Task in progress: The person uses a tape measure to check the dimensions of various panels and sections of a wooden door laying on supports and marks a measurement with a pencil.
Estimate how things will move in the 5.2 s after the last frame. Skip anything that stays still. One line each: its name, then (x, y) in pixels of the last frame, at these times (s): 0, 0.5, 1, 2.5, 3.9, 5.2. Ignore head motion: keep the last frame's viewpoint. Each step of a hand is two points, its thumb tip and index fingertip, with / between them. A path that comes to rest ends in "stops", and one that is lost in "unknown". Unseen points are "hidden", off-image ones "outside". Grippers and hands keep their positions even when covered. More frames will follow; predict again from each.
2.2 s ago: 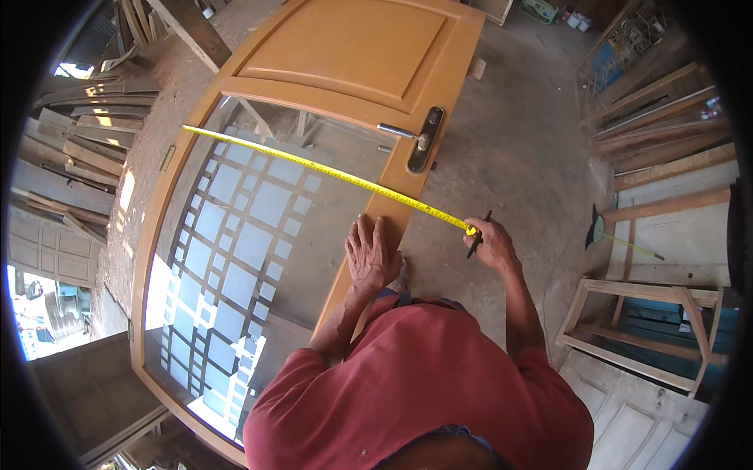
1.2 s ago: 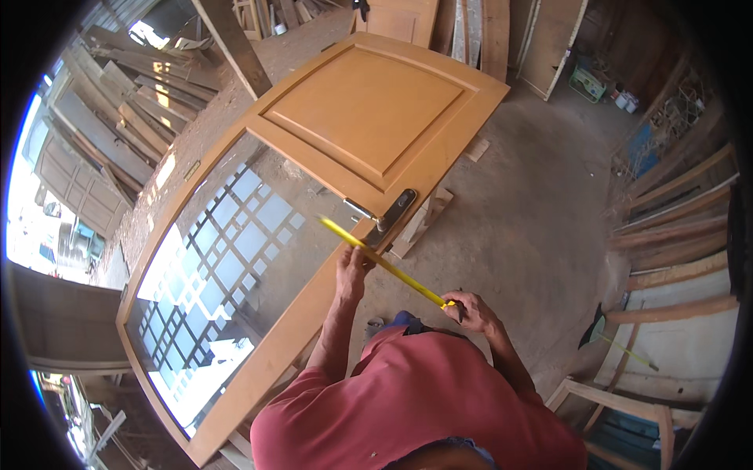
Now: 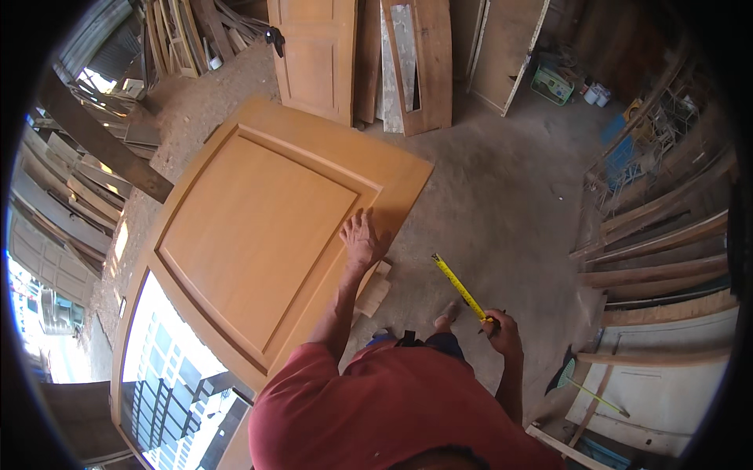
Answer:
yellow tape measure: (487, 322) (516, 194) (422, 148) (393, 149) (392, 149) (434, 133)
black pencil: (492, 323) (523, 195) (426, 146) (397, 143) (397, 147) (439, 131)
left hand: (385, 231)/(368, 210) (361, 215)/(353, 196) (365, 211)/(356, 205) (352, 208)/(349, 214) (350, 203)/(336, 210) (347, 169)/(323, 159)
right hand: (486, 323)/(487, 312) (512, 197)/(510, 189) (424, 150)/(417, 146) (396, 147)/(385, 146) (395, 151)/(386, 149) (434, 133)/(429, 132)

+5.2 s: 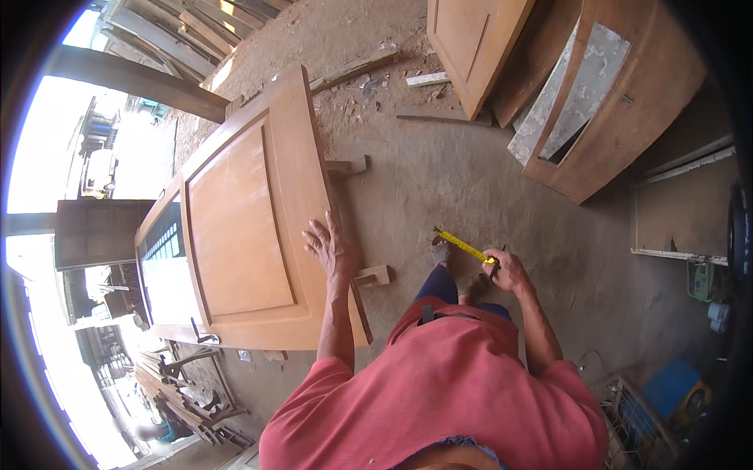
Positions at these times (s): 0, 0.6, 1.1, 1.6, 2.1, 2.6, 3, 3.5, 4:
yellow tape measure: (488, 262) (473, 188) (456, 158) (445, 110) (434, 88) (360, 64) (310, 96) (320, 100) (344, 91)
black pencil: (495, 267) (479, 189) (463, 162) (451, 111) (441, 86) (368, 65) (314, 97) (318, 96) (344, 86)
left hand: (343, 242)/(327, 215) (326, 159)/(314, 146) (316, 117)/(303, 108) (314, 109)/(286, 112) (315, 114)/(297, 107) (290, 118)/(288, 117) (280, 135)/(278, 137) (286, 127)/(283, 131) (286, 129)/(283, 132)
right hand: (485, 265)/(486, 254) (467, 192)/(468, 184) (453, 160)/(451, 155) (442, 112)/(440, 110) (431, 89)/(428, 89) (354, 67)/(357, 66) (306, 100)/(312, 96) (308, 101)/(316, 97) (334, 94)/(336, 88)

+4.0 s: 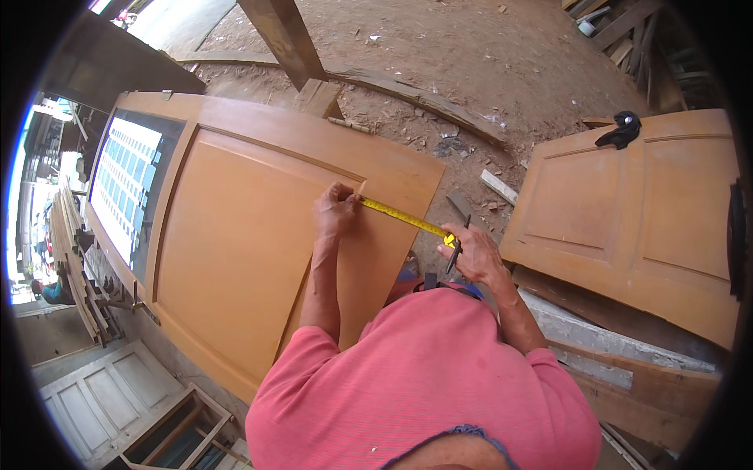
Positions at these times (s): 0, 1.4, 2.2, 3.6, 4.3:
yellow tape measure: (449, 241) (442, 235) (439, 237) (472, 229) hidden
black pencil: (456, 247) (447, 240) (444, 245) (484, 224) hidden
left hand: (356, 195)/(349, 193) (353, 201)/(348, 193) (356, 201)/(352, 198) (398, 209)/(383, 182) (422, 189)/(404, 160)
right hand: (441, 249)/(446, 229) (435, 239)/(440, 233) (431, 243)/(436, 228) (469, 221)/(472, 209) (482, 264)/(485, 265)

